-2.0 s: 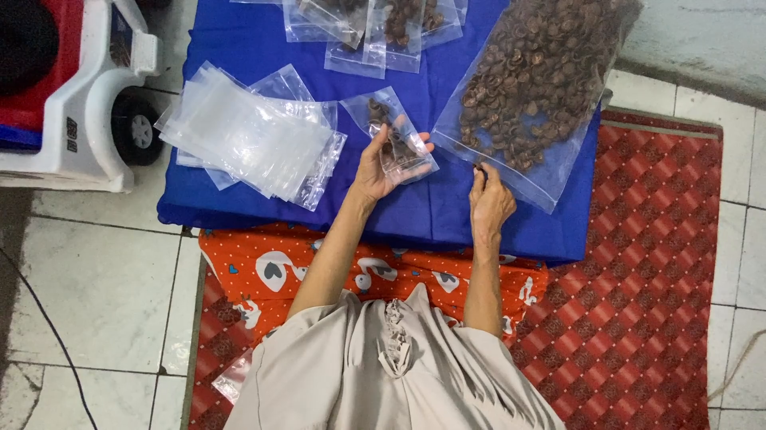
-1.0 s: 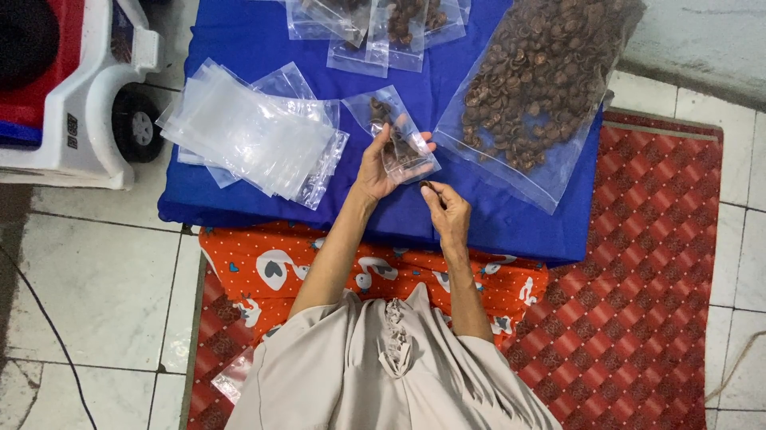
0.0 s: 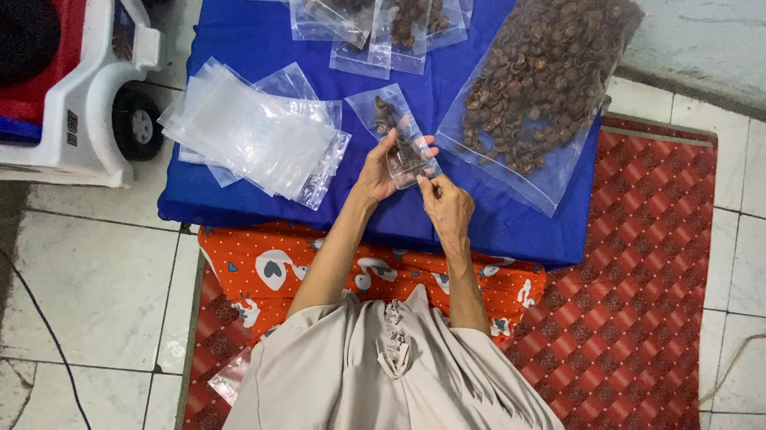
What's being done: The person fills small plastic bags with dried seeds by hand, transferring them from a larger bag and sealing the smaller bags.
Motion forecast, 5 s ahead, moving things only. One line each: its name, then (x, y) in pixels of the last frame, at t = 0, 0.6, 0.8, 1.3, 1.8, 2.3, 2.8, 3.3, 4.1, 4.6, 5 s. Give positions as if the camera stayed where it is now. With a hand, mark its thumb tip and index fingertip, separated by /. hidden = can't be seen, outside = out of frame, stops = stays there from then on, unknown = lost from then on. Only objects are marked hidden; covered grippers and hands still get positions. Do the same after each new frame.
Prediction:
right hand: (422, 178)/(430, 192) (417, 178)/(441, 176) (418, 177)/(435, 173) (434, 176)/(435, 165) (422, 196)/(423, 161) (403, 201)/(402, 162) (431, 197)/(426, 176) (483, 171)/(506, 154) (466, 162)/(473, 144) (488, 177)/(491, 158) (484, 180)/(484, 173)

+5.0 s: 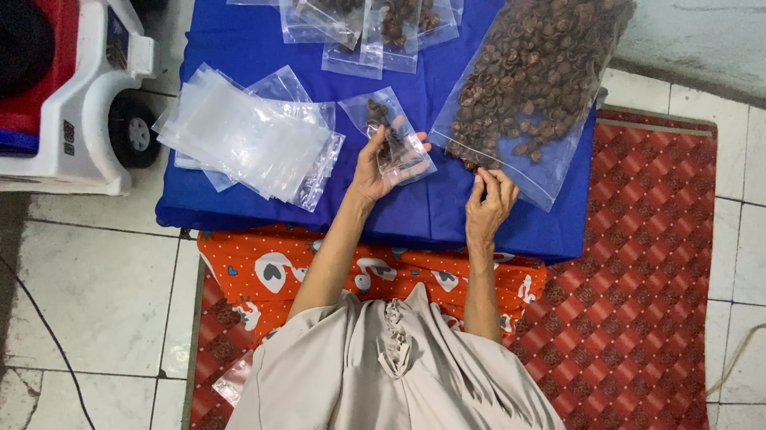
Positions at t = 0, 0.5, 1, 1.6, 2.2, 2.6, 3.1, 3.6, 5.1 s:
right hand: (478, 176)/(478, 169) (465, 166)/(469, 167) (464, 167)/(473, 161) (456, 164)/(466, 163) (462, 166)/(467, 166) stops

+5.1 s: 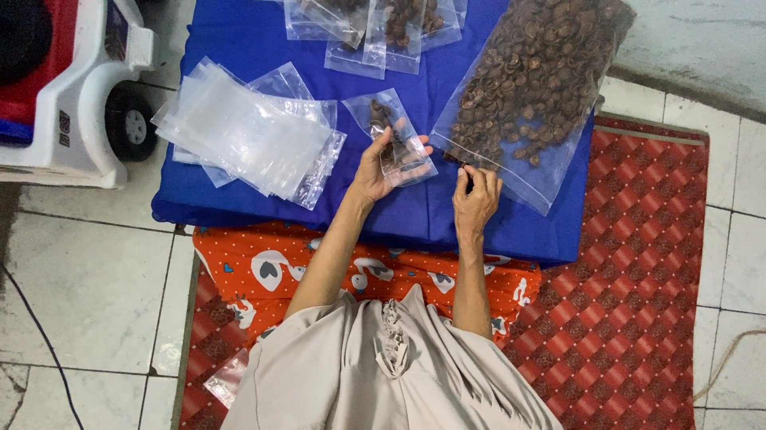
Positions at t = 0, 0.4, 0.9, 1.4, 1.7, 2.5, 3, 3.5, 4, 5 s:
right hand: (462, 169)/(464, 169) (470, 169)/(471, 168) (464, 163)/(464, 156) (454, 165)/(458, 156) (459, 171)/(461, 162) (413, 181)/(415, 170) (423, 172)/(419, 157) (438, 184)/(433, 175) (459, 169)/(473, 163) (421, 178)/(419, 174)

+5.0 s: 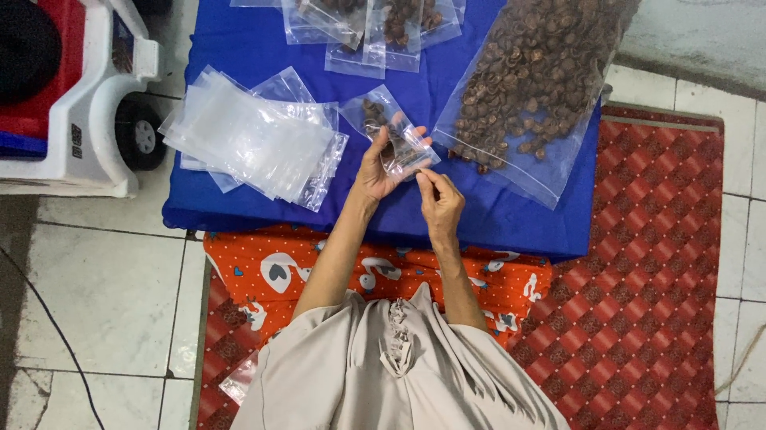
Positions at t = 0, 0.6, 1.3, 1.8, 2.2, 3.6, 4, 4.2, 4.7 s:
left hand: (383, 125)/(407, 120) (384, 130)/(406, 120) (383, 125)/(411, 123) (384, 125)/(410, 123) (383, 125)/(410, 122) (391, 134)/(411, 120) (402, 137)/(414, 129) (404, 138)/(416, 128) (399, 132)/(417, 128)
right hand: (420, 174)/(418, 170) (416, 183)/(403, 164) (493, 174)/(510, 163) (493, 169)/(501, 162) (490, 173)/(496, 168) (416, 187)/(407, 164) (415, 188)/(407, 156) (419, 184)/(413, 143) (478, 191)/(475, 178)

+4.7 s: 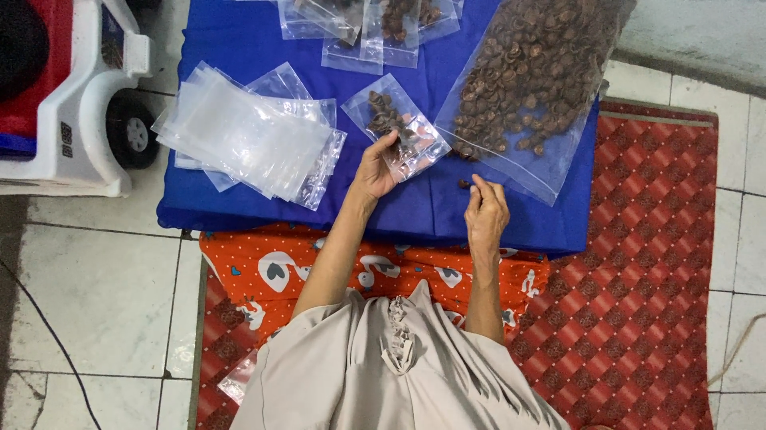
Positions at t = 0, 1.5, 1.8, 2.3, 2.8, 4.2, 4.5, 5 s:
brown dried seed: hidden hidden hidden hidden hidden hidden (476, 187) (445, 205)
brown dried seed: hidden hidden hidden hidden hidden hidden (469, 171) (439, 161)
right hand: (476, 188)/(473, 176) (427, 158)/(431, 155) (435, 169)/(435, 156) (421, 178)/(418, 150) (412, 181)/(402, 154) (464, 163)/(479, 152) (459, 172)/(473, 162) (435, 171)/(443, 154)

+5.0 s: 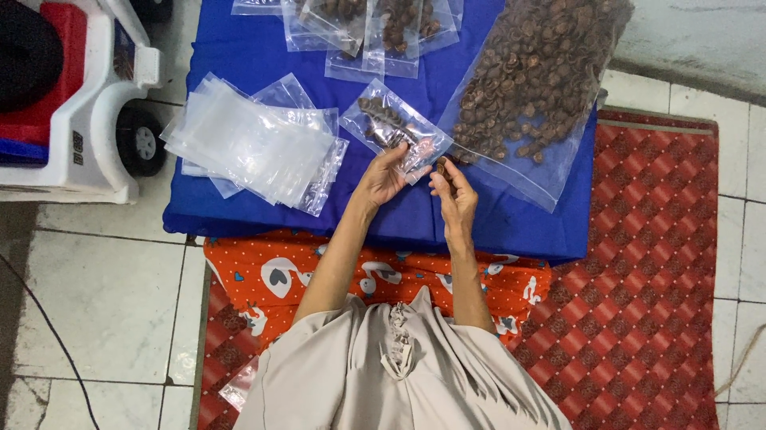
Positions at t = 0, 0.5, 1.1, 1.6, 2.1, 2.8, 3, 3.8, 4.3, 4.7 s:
brown dried seed: (447, 210) (415, 229) (415, 229) (415, 229) (415, 229) hidden hidden (446, 165) (437, 164) hidden
right hand: (437, 177)/(444, 161) (439, 168)/(443, 158) (443, 171)/(443, 165) (443, 172)/(439, 168) (448, 161)/(447, 163) (408, 237)/(407, 221) (408, 231)/(406, 226) (444, 169)/(463, 153) (440, 168)/(456, 153) (436, 167)/(457, 149)

